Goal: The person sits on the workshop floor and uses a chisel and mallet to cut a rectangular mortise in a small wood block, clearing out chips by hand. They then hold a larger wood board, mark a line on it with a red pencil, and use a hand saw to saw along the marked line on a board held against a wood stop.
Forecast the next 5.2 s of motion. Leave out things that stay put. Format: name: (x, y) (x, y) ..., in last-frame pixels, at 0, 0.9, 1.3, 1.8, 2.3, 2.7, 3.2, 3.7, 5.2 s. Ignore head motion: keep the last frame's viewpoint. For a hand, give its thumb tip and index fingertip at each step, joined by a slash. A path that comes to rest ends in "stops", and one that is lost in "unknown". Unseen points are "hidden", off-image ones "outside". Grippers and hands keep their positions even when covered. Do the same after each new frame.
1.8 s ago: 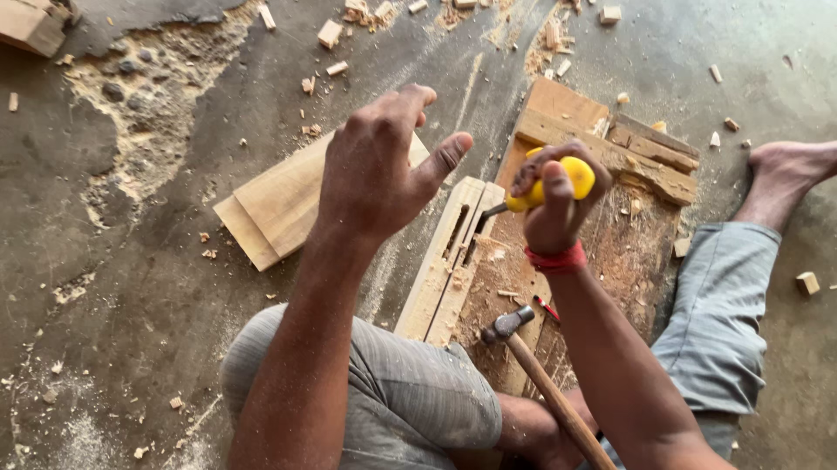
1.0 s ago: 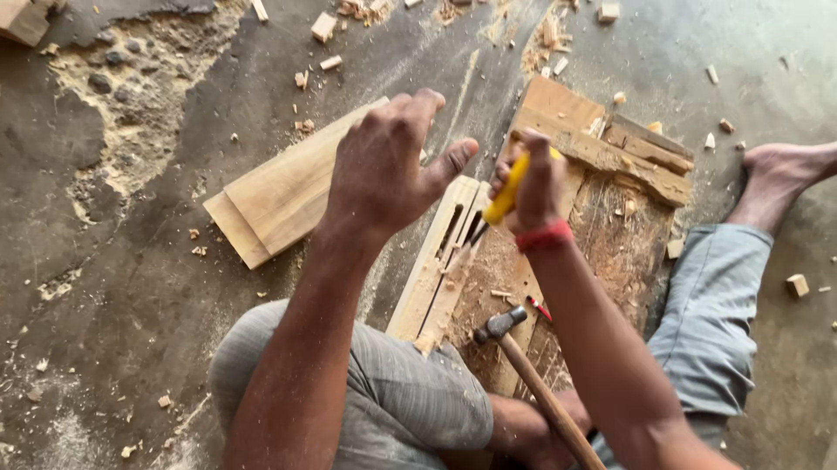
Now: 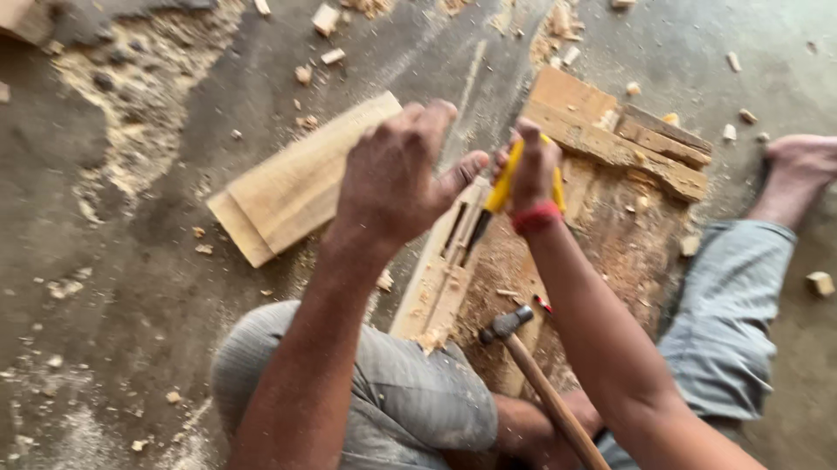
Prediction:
narrow chisel with yellow handle: (502, 188) (520, 194) (499, 192) (519, 173) (517, 170) (518, 187) (513, 170) (519, 173) (596, 236)
left hand: (484, 165)/(446, 124) (484, 167)/(444, 122) (484, 164)/(446, 119) (468, 154)/(426, 109) (475, 167)/(434, 124) (479, 170)/(442, 126) (483, 166)/(443, 127) (482, 160)/(439, 131) (457, 359)/(465, 317)
right hand: (527, 122)/(517, 144) (524, 162)/(517, 159) (526, 121)/(515, 143) (526, 108)/(520, 131) (549, 104)/(536, 126) (556, 105)/(533, 140) (539, 106)/(528, 132) (552, 110)/(531, 135) (636, 155)/(613, 182)

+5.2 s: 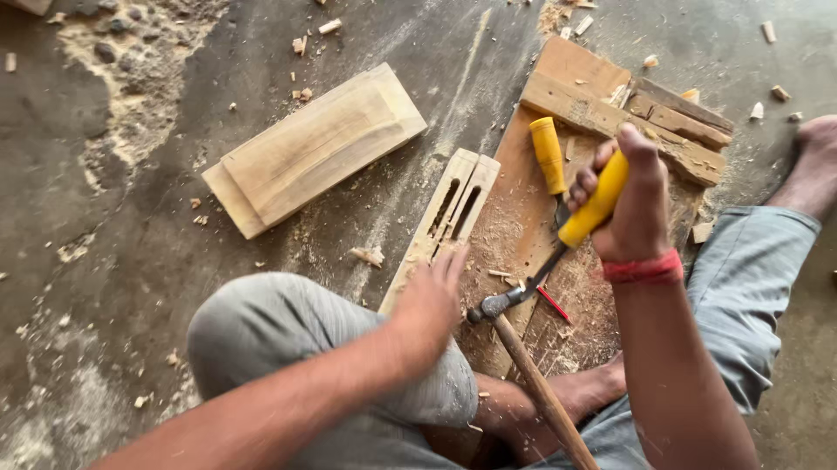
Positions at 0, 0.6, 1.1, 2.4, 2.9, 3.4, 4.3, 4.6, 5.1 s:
narrow chisel with yellow handle: (586, 217) (578, 205) (588, 213) (528, 173) (492, 162) (489, 142) (489, 146) (475, 158) (505, 145)
left hand: (441, 337)/(452, 296) (438, 243)/(439, 250) (457, 233)/(446, 254) (424, 100)/(405, 110) (434, 92)/(409, 106) (439, 95)/(414, 113) (425, 89)/(408, 105) (435, 90)/(412, 97) (435, 99)/(413, 105)
right hand: (631, 130)/(607, 159) (633, 127)/(601, 153) (647, 139)/(615, 164) (549, 89)/(539, 119) (522, 119)/(510, 129) (505, 91)/(498, 105) (513, 91)/(514, 91) (495, 84)/(493, 98) (544, 55)/(543, 76)

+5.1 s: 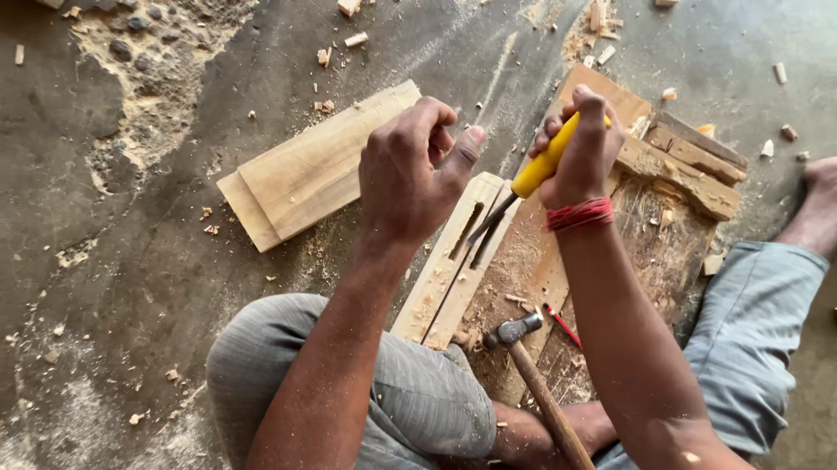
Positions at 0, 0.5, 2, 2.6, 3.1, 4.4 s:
narrow chisel with yellow handle: (535, 172) (512, 173) (495, 179) (552, 198) (519, 214) (499, 221)
left hand: (479, 128)/(454, 131) (476, 128)/(450, 129) (481, 127)/(455, 128) (560, 241)/(526, 121) (567, 252)/(544, 239) (523, 260)/(522, 244)
right hand: (582, 88)/(578, 107) (552, 96)/(547, 113) (524, 102)/(525, 113) (556, 170)/(540, 169) (679, 246)/(631, 219) (526, 187)/(549, 138)

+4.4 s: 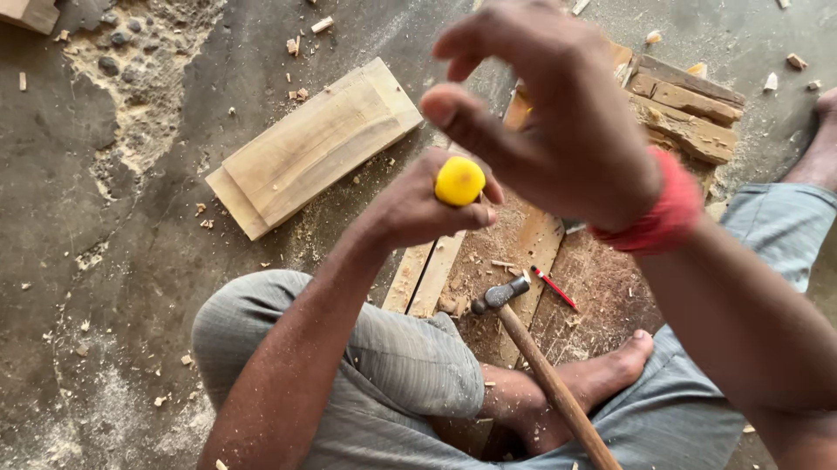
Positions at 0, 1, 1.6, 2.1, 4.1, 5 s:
narrow chisel with yellow handle: (459, 183) (485, 174) (509, 105) (537, 97) hidden (513, 100)
left hand: (486, 219)/(486, 204) (506, 204)/(511, 179) (529, 125)/(525, 117) (564, 117)/(561, 112) (445, 270)/(448, 250) (535, 111)/(533, 115)
right hand: (427, 131)/(454, 82) (417, 163)/(412, 138) (473, 65)/(466, 75) (501, 51)/(483, 64) (362, 231)/(361, 206) (525, 1)/(494, 24)

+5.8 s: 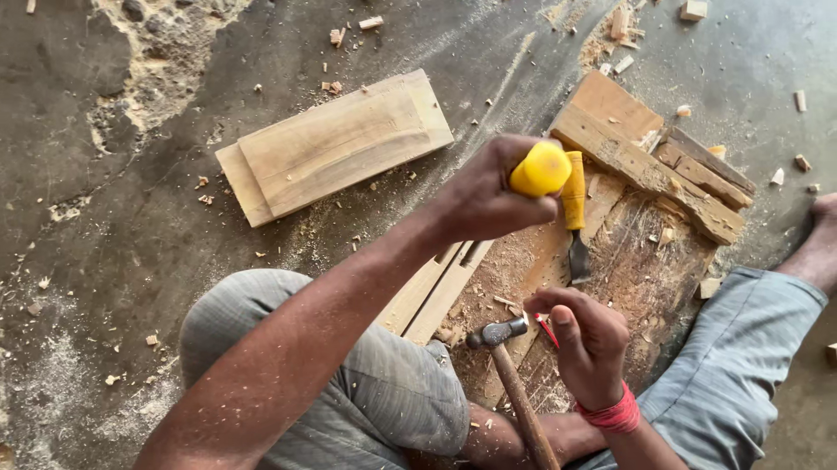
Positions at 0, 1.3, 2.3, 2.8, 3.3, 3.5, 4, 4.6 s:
narrow chisel with yellow handle: (538, 174) (543, 191) (489, 304) (483, 304) (471, 281) (513, 224) (521, 206) (549, 179)
left hand: (550, 205)/(556, 199) (555, 228)/(565, 219) (500, 315)/(503, 307) (496, 326)/(501, 316) (490, 292)/(497, 278) (511, 255)/(518, 239) (525, 233)/(535, 228) (570, 190)/(579, 175)
right hand: (553, 308)/(539, 300) (544, 342)/(536, 331) (524, 365)/(521, 355) (521, 358)/(519, 346) (493, 343)/(492, 330) (486, 347)/(486, 330) (519, 385)/(520, 368) (518, 387)/(519, 365)

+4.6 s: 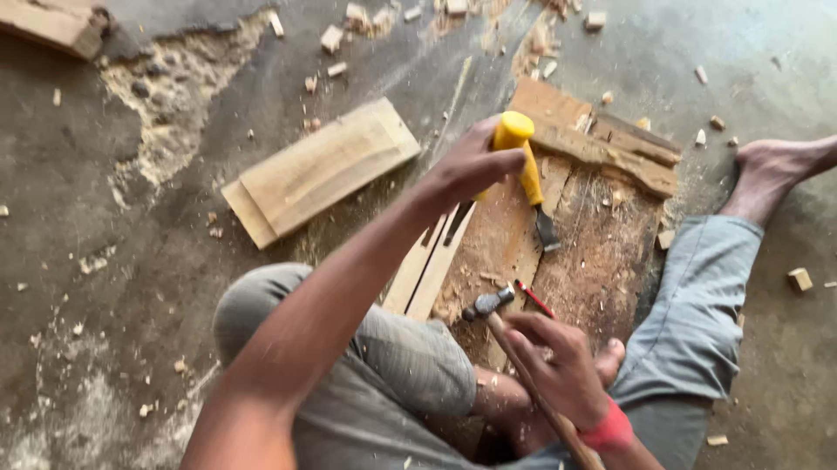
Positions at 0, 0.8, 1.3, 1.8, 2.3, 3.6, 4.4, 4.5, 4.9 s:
narrow chisel with yellow handle: (498, 157) (505, 167) (503, 179) (506, 161) (510, 144) (491, 104) (571, 270) (582, 275) (591, 269)
left hand: (517, 161)/(521, 149) (512, 194)/(520, 174) (515, 196)/(527, 177) (522, 182)/(528, 144) (530, 173)/(536, 138) (503, 129)/(488, 113) (481, 238)/(503, 173) (408, 195)/(403, 118) (333, 221)/(337, 127)
right hand: (511, 337)/(510, 321) (530, 138)/(530, 123) (430, 107)/(443, 97) (407, 146)/(436, 131) (477, 123)/(478, 117) (515, 104)/(484, 104) (578, 252)/(562, 241) (579, 262)/(582, 247) (574, 276)/(607, 256)

